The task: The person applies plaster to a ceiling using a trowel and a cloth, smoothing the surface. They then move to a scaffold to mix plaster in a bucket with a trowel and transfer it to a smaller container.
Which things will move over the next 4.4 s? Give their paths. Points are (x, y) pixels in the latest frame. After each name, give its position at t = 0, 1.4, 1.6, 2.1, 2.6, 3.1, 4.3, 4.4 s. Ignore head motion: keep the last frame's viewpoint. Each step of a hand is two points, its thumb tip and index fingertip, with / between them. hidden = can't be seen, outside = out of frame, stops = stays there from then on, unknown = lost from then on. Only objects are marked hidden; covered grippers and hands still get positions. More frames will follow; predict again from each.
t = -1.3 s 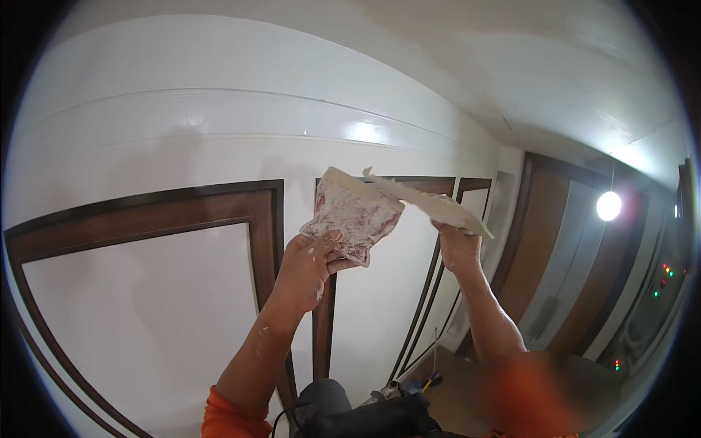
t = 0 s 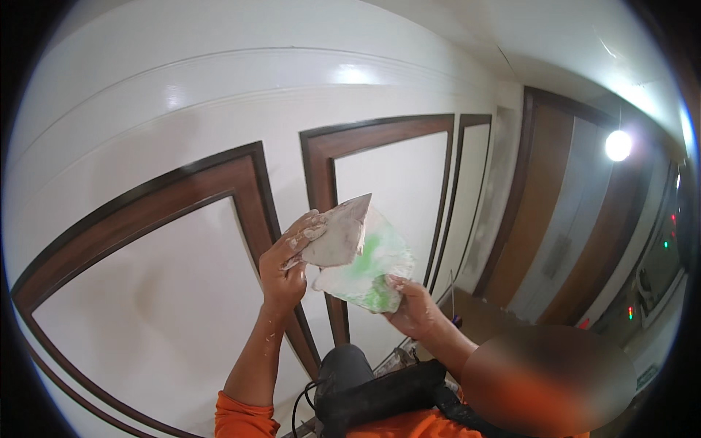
plaster-covered red scraper: (338, 234) (306, 297) (311, 278) (356, 272) (371, 275) (397, 286) (353, 229) (358, 231)
wide green plastic scraper: (375, 266) (404, 260) (411, 259) (391, 269) (436, 238) (445, 244) (400, 282) (395, 280)
left hand: (307, 248)/(315, 226) (284, 287)/(271, 264) (284, 277)/(285, 265) (339, 272)/(341, 265) (352, 272)/(360, 268) (378, 276)/(385, 278) (340, 253)/(340, 241) (340, 251)/(340, 240)
right hand: (393, 279)/(375, 269) (414, 284)/(416, 265) (405, 287)/(407, 275) (408, 287)/(404, 266) (450, 253)/(430, 239) (454, 258)/(440, 242) (427, 297)/(421, 290) (419, 290)/(413, 282)

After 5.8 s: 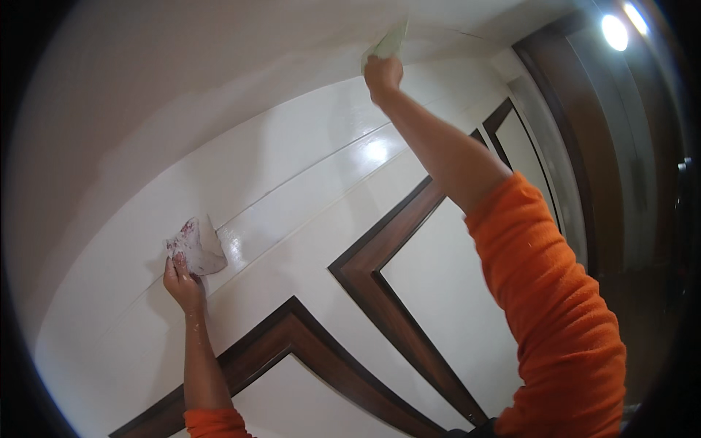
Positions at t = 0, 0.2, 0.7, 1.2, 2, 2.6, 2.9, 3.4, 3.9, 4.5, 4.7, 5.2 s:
wide green plastic scraper: (388, 45) (333, 39) (333, 29) (335, 28) (306, 59) (390, 46) (377, 34) (305, 85) (353, 54) (287, 13) (334, 56) (339, 53)
right hand: (366, 59)/(369, 61) (320, 75)/(324, 70) (314, 61)/(321, 57) (316, 66)/(320, 58) (312, 88)/(314, 71) (386, 56)/(389, 52) (370, 47)/(370, 47) (309, 104)/(309, 76) (342, 66)/(342, 59) (301, 61)/(290, 27) (335, 77)/(336, 63) (321, 62)/(326, 21)

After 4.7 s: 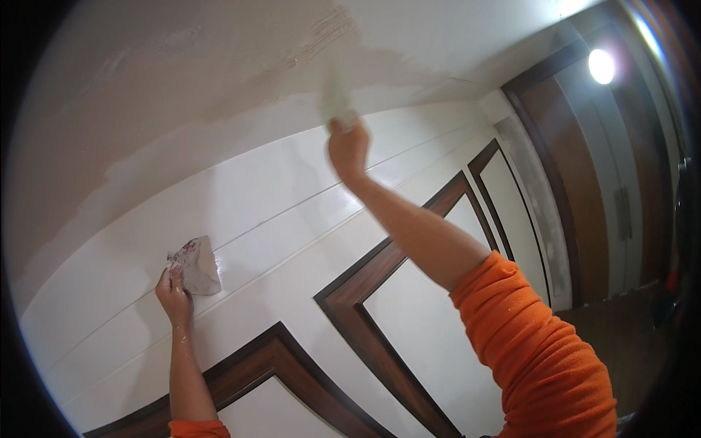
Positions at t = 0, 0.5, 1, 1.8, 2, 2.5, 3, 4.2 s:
wide green plastic scraper: (336, 99) (341, 98) (365, 80) (296, 91) (339, 108) (381, 58) (307, 78) (252, 90)
right hand: (335, 118)/(338, 105) (325, 105)/(333, 68) (353, 86)/(357, 80) (317, 117)/(299, 94) (336, 121)/(334, 101) (362, 66)/(361, 29) (324, 106)/(306, 84) (287, 123)/(281, 84)

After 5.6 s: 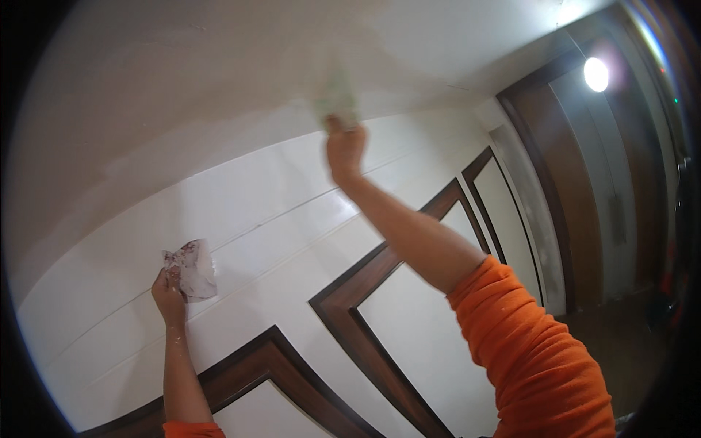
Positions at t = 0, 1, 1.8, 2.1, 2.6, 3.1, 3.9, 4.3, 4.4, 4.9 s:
plaster-covered red scraper: (194, 270) (200, 267) (202, 266) (202, 267) (205, 266) (208, 264) (201, 265) stops
wide green plastic scraper: (334, 95) outside hidden hidden outside hidden hidden (265, 80) (244, 136) (307, 71)
left hand: (174, 265)/(180, 278) (181, 263)/(182, 280) (183, 261)/(186, 270) (180, 264)/(182, 271) (183, 264)/(180, 262) (186, 261)/(184, 259) (182, 261)/(184, 271) (183, 260)/(186, 266) (184, 260)/(187, 269) (176, 264)/(179, 274)
right hand: (329, 118)/(333, 113) outside outside outside outside unknown

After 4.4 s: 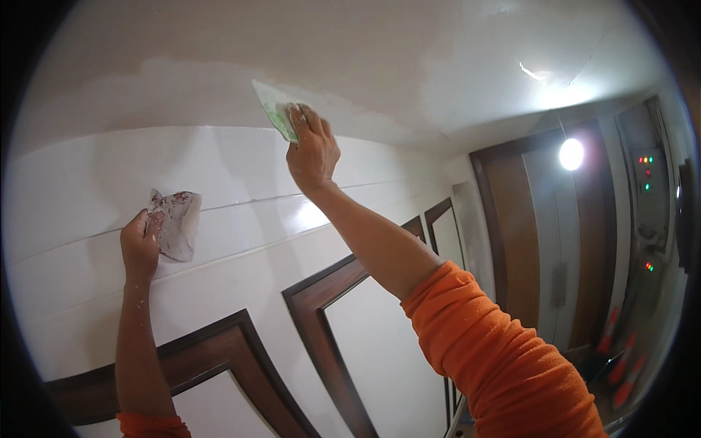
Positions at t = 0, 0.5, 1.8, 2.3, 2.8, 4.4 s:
wide green plastic scraper: (279, 108) (354, 77) (333, 78) (408, 52) (367, 130) (389, 117)
right hand: (311, 137)/(304, 109) (325, 100)/(328, 101) (323, 114)/(332, 98) (381, 91)/(401, 63) (364, 124)/(365, 124) (381, 119)/(380, 120)

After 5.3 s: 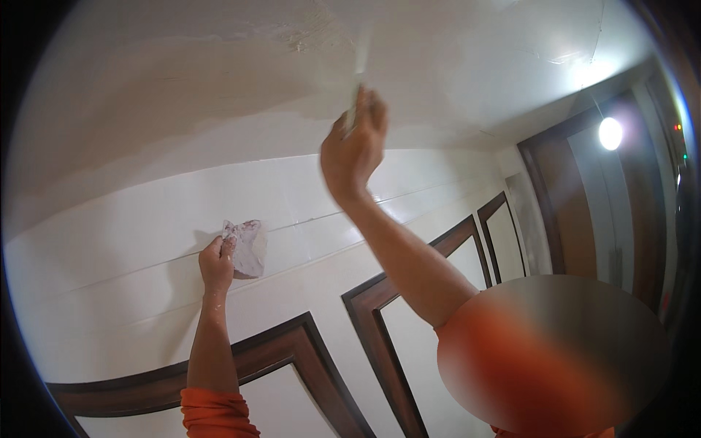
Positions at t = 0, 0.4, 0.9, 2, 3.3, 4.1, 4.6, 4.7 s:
wide green plastic scraper: (358, 74) (335, 35) (379, 31) (380, 114) (355, 147) (414, 100) (344, 141) (414, 97)
right hand: (315, 119)/(325, 76) (336, 77)/(324, 38) (372, 66)/(365, 22) (369, 132)/(378, 121) (344, 153)/(346, 143) (389, 118)/(394, 114) (333, 148)/(340, 126) (376, 116)/(384, 105)

